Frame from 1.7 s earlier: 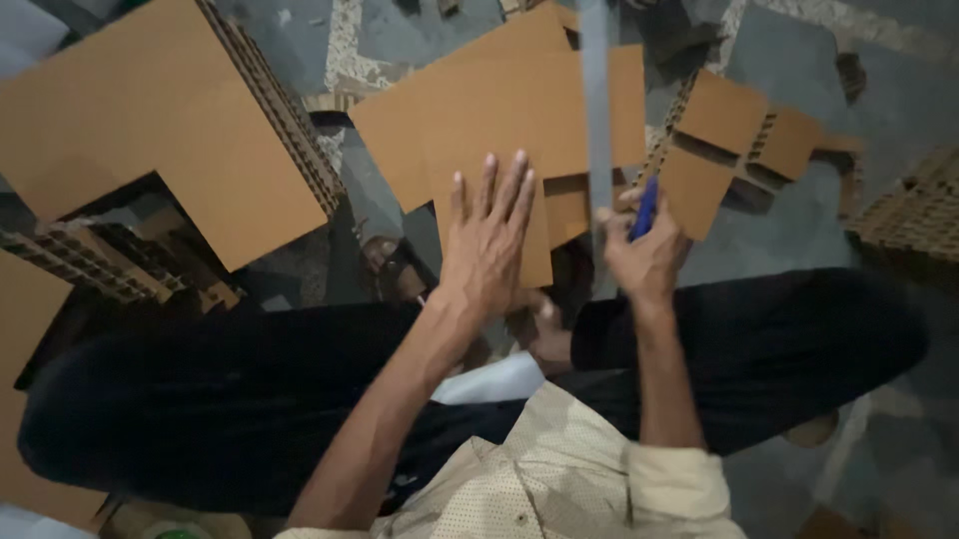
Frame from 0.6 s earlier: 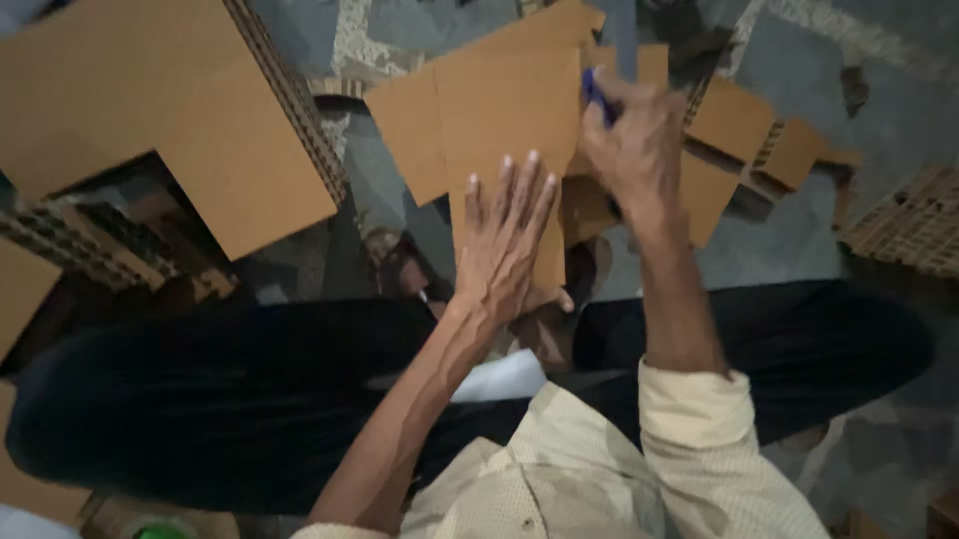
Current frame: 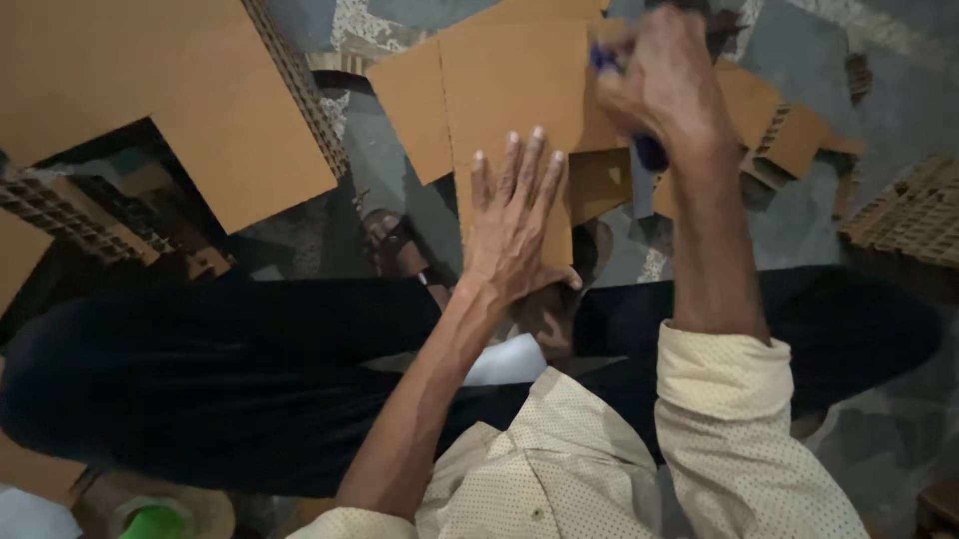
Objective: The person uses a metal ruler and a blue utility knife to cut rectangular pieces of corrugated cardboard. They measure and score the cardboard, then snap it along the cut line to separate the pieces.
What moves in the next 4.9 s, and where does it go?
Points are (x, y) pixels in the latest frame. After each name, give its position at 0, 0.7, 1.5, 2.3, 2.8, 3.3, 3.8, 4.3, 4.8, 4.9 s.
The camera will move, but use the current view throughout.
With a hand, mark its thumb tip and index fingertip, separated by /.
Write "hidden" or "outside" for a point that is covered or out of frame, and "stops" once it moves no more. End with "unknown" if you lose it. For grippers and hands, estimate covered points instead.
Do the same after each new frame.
blue utility knife: (602, 60) (600, 148) (600, 69) (582, 70) (581, 121) (579, 159) (667, 197) (658, 200) (635, 180) (622, 157)
metal ruler: (634, 50) (628, 82) (628, 14) (634, 24) (633, 55) (630, 78) (654, 80) (660, 75) (561, 57) (561, 53)
L-shaped scored cardboard piece: (524, 105) (519, 100) (518, 105) (514, 106) (515, 103) (515, 101) (553, 120) (555, 151) (449, 204) (448, 209)
left hand: (571, 289)/(557, 152) (568, 286)/(549, 150) (564, 287)/(552, 156) (547, 240)/(554, 149) (552, 271)/(552, 155) (563, 279)/(548, 149) (578, 170)/(530, 31) (572, 100)/(523, 10) (370, 162)/(348, 159) (374, 174)/(360, 173)
right hand: (618, 69)/(624, 57) (615, 172)/(606, 133) (602, 78)/(603, 41) (583, 82)/(583, 45) (592, 131)/(585, 94) (587, 170)/(582, 138) (636, 196)/(679, 171) (636, 202)/(661, 175) (618, 194)/(646, 148) (627, 163)/(649, 115)

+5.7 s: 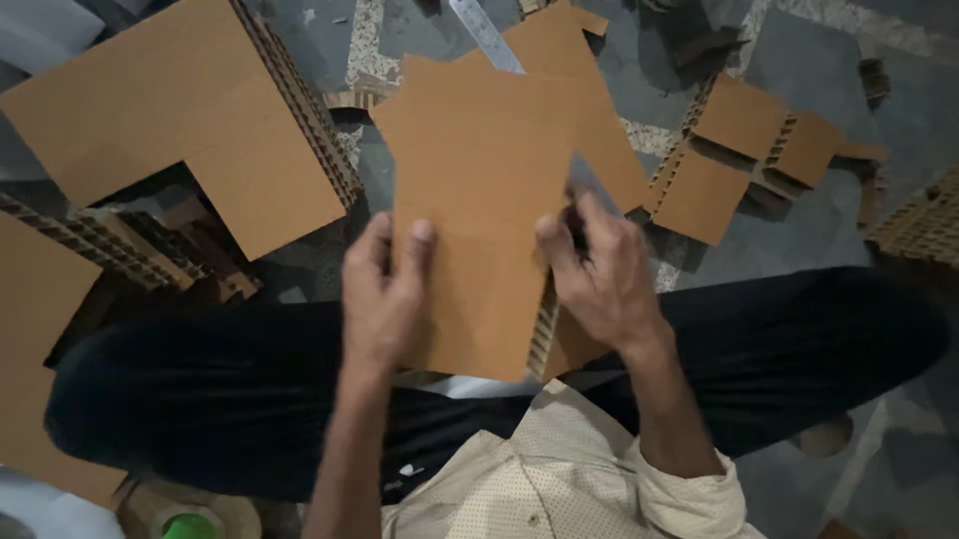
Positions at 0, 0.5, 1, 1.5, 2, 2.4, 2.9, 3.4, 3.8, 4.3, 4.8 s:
L-shaped scored cardboard piece: (479, 232) (515, 263) (518, 288) (578, 274) (572, 272) (563, 267) (583, 245) (588, 239) (607, 222) (562, 248) (578, 259)
narrow honeycomb cardboard strip: hidden hidden hidden (541, 329) (549, 239) (558, 250) (627, 149) (602, 166) hidden hidden hidden
small cardboard scrap: hidden hidden hidden hidden hidden hidden hidden hidden hidden (609, 234) (840, 175)
left hand: (423, 223)/(433, 228) (450, 250)/(472, 257) (486, 297)/(393, 207) (551, 382)/(528, 368) (546, 356)/(539, 325) (536, 337)/(552, 286) (555, 286)/(563, 246) (568, 285)/(579, 239) (545, 285)/(565, 238) (526, 311)/(543, 269) (516, 327)/(532, 283)
right hand: (542, 223)/(558, 227) (596, 208)/(565, 257) (512, 311)/(533, 225) (526, 336)/(527, 301) (539, 233)/(540, 232) (566, 275)/(550, 240) (592, 260)/(623, 161) (644, 217)/(638, 178) (869, 43)/(909, 22) (609, 243)/(622, 208) (808, 176)/(825, 168)

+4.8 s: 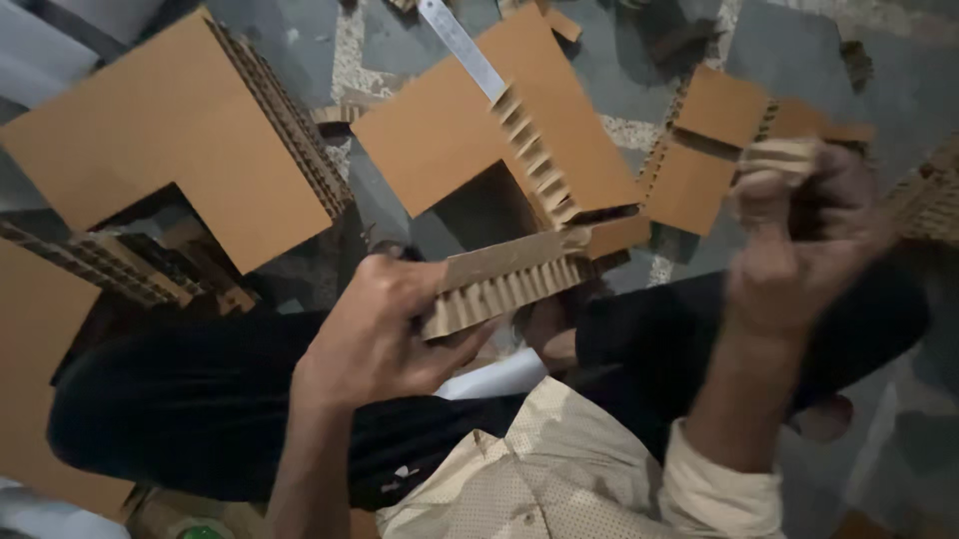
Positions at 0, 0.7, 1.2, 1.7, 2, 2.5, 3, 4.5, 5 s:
L-shaped scored cardboard piece: (539, 258) (520, 274) (508, 273) (506, 274) (499, 287) (502, 300) (485, 311) (498, 258) (497, 283)
thin cardboard strip: hidden (586, 259) (581, 251) (574, 251) (560, 243) (604, 194) (621, 254) hidden hidden
left hand: (485, 327)/(498, 283) (486, 343)/(487, 303) (470, 348)/(470, 305) (471, 342)/(472, 302) (468, 349)/(477, 300) (482, 356)/(460, 312) (425, 382)/(439, 317) (500, 285)/(465, 293) (541, 348)/(534, 313)
right hand: (750, 163)/(766, 153) (592, 267)/(580, 236) (570, 274)/(586, 222) (585, 252)/(582, 232) (575, 241)/(581, 248) (584, 228)/(594, 228) (642, 271)/(652, 248) (569, 232)/(632, 156) (542, 303)/(528, 261)

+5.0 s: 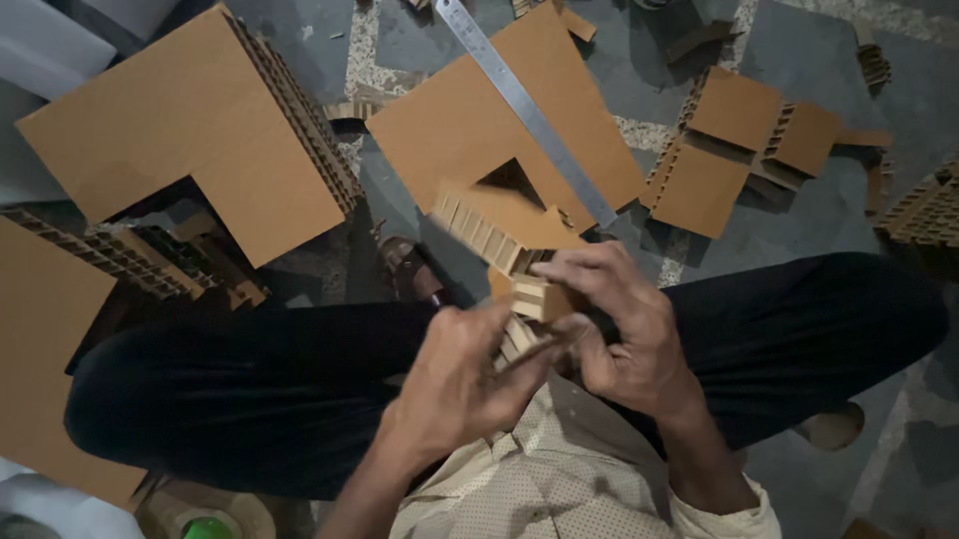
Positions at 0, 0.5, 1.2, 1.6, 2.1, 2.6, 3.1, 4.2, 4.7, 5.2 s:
blue utility knife: hidden hidden hidden hidden hidden hidden hidden hidden (655, 250) (584, 204)
metal ruler: (526, 111) (526, 111) (526, 111) (526, 111) (526, 111) (520, 105) (529, 143) (529, 143) (529, 143) (514, 136)
L-shaped scored cardboard piece: (517, 284) (537, 291) (533, 257) outside hidden hidden hidden hidden hidden hidden
L-shaped cardboard sheet: (502, 115) (502, 115) (502, 115) (502, 115) (529, 117) (511, 124) (510, 129) (515, 133) (507, 131) (501, 136)
grooved three-panel cardboard piece: (731, 139) (731, 139) (731, 139) (731, 139) (753, 149) (736, 154) stops
short honeycomb cardboard strip: (542, 299) (624, 242) hidden hidden hidden hidden hidden hidden hidden hidden
left hand: (560, 352)/(553, 316) (564, 371)/(564, 324) (491, 379)/(497, 237) (793, 319)/(957, 244) (503, 205)/(442, 73) (474, 202)/(441, 81) (473, 206)/(439, 85) (461, 182)/(444, 73) (510, 206)/(445, 84) (505, 201)/(451, 85)
right hand: (561, 307)/(549, 264) (618, 251)/(604, 250) (657, 261)/(746, 137) (757, 226)/(785, 186) (704, 206)/(720, 203) (546, 192)/(561, 151) (565, 276)/(632, 146) (561, 287)/(584, 260) (619, 281)/(632, 260) (561, 212)/(580, 185)

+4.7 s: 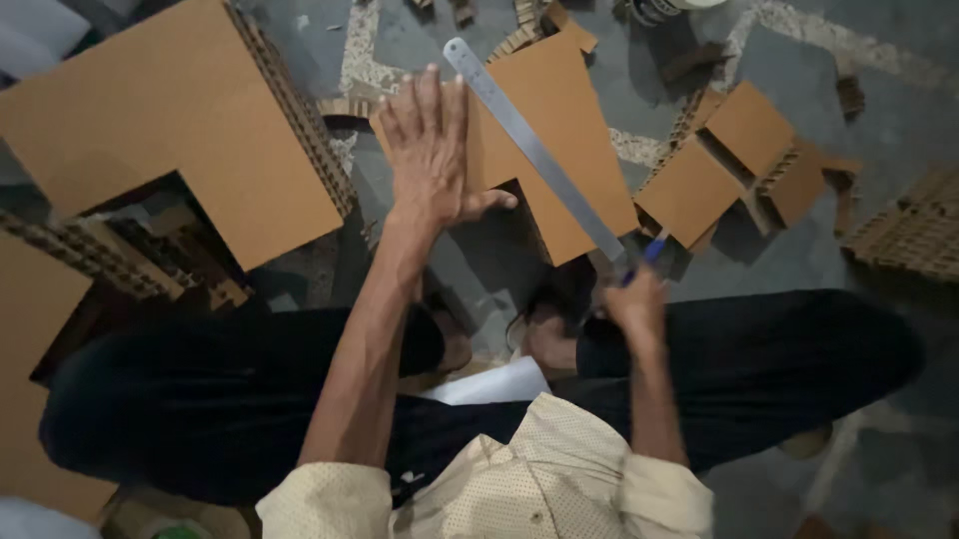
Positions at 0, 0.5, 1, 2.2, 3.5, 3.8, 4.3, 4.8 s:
blue utility knife: (647, 256) (591, 212) (577, 178) (496, 123) (598, 256) (599, 256) (573, 292) (561, 292)
metal ruler: (536, 150) (523, 139) (536, 112) (526, 84) (547, 133) (545, 137) (528, 164) (512, 181)
L-shaped cardboard sheet: (517, 135) (510, 139) (504, 139) stops
left hand: (512, 208)/(455, 81) (507, 203)/(460, 83) (493, 208)/(443, 83) (476, 211)/(442, 86) (476, 204)/(441, 87) (468, 211)/(440, 87) (476, 216)/(479, 98) (510, 226)/(483, 97)
right hand: (612, 284)/(625, 264) (567, 219)/(586, 193) (562, 192)/(586, 169) (496, 129)/(489, 90) (580, 262)/(596, 227) (579, 259)/(600, 229) (551, 291)/(558, 255) (539, 286)/(543, 254)

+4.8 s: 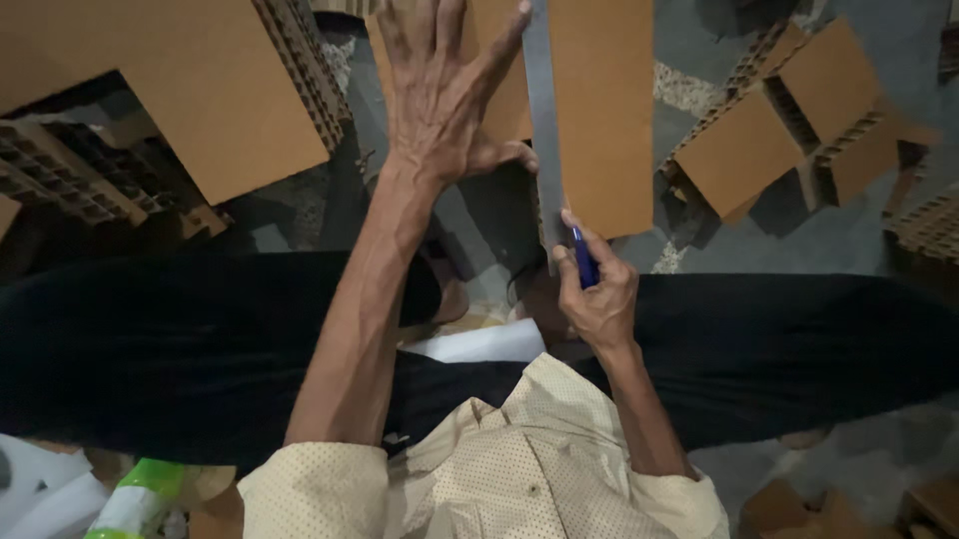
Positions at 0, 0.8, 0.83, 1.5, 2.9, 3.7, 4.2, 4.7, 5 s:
left hand: (536, 175)/(527, 5) (536, 170)/outside (536, 171)/outside (534, 174)/outside (529, 156)/(528, 2) (531, 171)/(523, 6) (532, 168)/outside stops

